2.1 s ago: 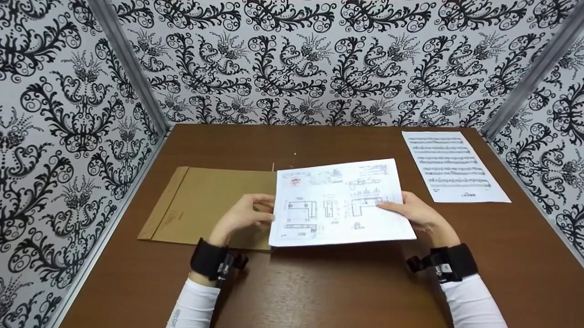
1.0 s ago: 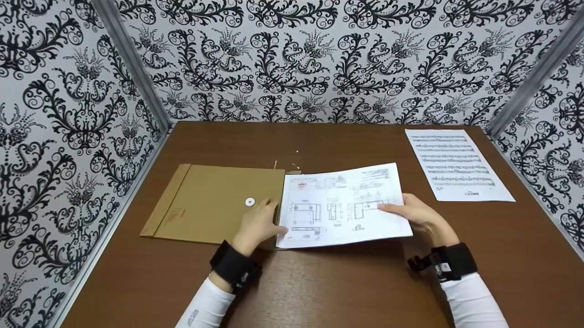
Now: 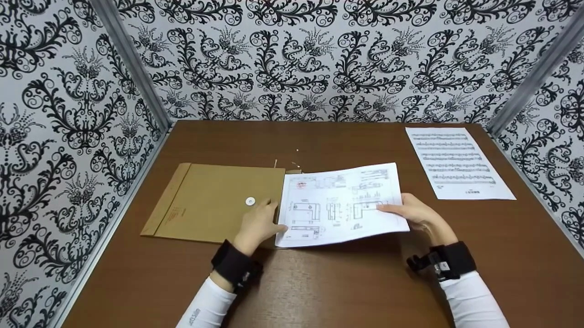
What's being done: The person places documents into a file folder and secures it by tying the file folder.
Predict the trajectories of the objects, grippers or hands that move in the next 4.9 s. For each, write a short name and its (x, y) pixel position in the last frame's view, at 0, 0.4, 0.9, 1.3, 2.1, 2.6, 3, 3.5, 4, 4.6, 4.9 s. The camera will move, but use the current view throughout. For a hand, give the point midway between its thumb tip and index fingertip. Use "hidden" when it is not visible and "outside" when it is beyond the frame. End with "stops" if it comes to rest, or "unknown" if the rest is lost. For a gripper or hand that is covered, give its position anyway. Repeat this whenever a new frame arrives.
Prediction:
white technical drawing sheets: (341, 207) (341, 206) (342, 204) (340, 207) (338, 210) (338, 205) (335, 204) (334, 202) (326, 202) stops
right hand: (377, 209) (378, 209) (377, 209) (378, 210) (376, 214) (374, 210) (371, 207) (370, 207) (361, 208) (359, 211) (358, 211)

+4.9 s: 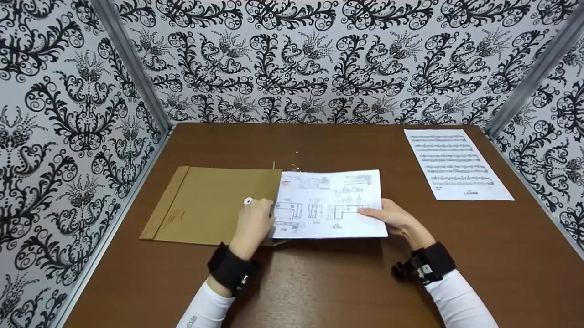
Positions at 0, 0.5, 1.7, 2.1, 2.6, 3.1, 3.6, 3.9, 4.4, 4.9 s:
white technical drawing sheets: (322, 205) (318, 204) (296, 202) stops
right hand: (357, 212) (353, 212) (322, 201) (326, 200) (337, 201) (332, 201) (322, 203) (316, 202) (310, 199) (311, 199)

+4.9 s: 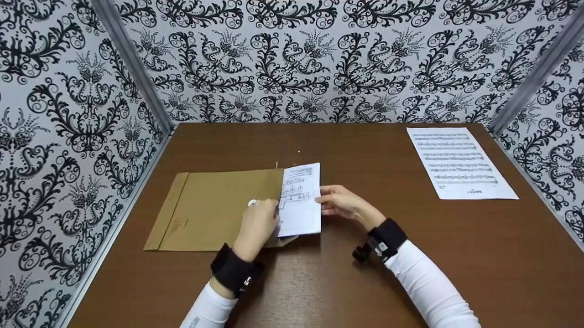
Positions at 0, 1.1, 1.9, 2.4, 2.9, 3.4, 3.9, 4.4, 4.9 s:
white technical drawing sheets: (294, 200) (292, 203) (290, 204) (289, 206) (287, 205) (285, 205) (284, 205) (282, 228) (281, 230)
right hand: (313, 199) (305, 206) (298, 208) (290, 209) (286, 209) (282, 210) stops

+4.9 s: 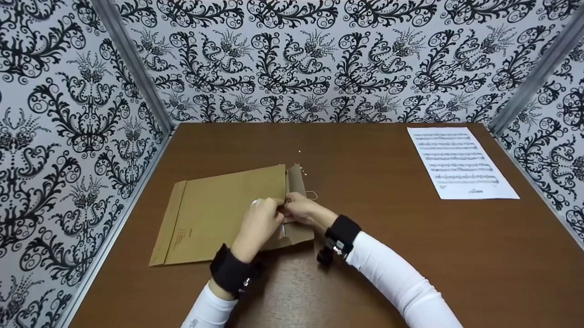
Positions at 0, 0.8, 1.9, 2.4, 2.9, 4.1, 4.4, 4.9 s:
sheet music page: (459, 161) (459, 161) (459, 161) (459, 161) (459, 161) (461, 162) (457, 164) (441, 170)
left hand: (281, 215) (284, 217) (287, 233) (323, 239) (359, 260) (367, 262) (366, 259) (358, 256)
right hand: (282, 212) (285, 206) (333, 195) (389, 186) (443, 182) (472, 192) (470, 194) (455, 201)

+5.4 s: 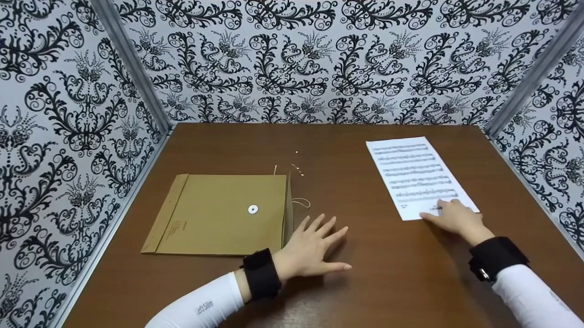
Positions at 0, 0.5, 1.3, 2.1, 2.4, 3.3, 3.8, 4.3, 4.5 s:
sheet music page: (418, 176) (402, 183) (373, 195) (355, 202) (353, 203) (356, 205) (353, 202) stops
left hand: (350, 248) (345, 240) (343, 239) (340, 239) (338, 240) unknown
right hand: (433, 212) (419, 220) (392, 235) (372, 249) (373, 247) (394, 204) (392, 202) (378, 205) (371, 207)

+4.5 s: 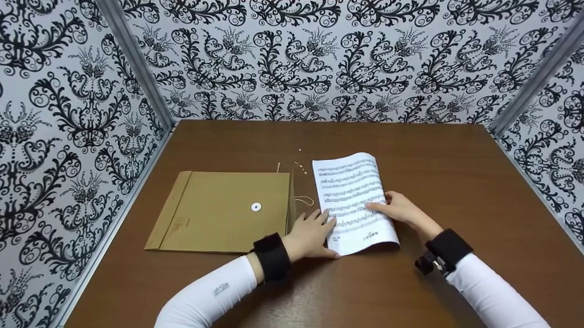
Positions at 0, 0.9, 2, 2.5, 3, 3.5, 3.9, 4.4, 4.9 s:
sheet music page: (353, 200) (352, 195) (356, 190) (348, 186) (344, 183) (342, 182) (343, 186) (341, 185) (348, 180)
right hand: (375, 206) (368, 202) (372, 197) (361, 200) (361, 196) (376, 189) (382, 187) (378, 187) (388, 181)

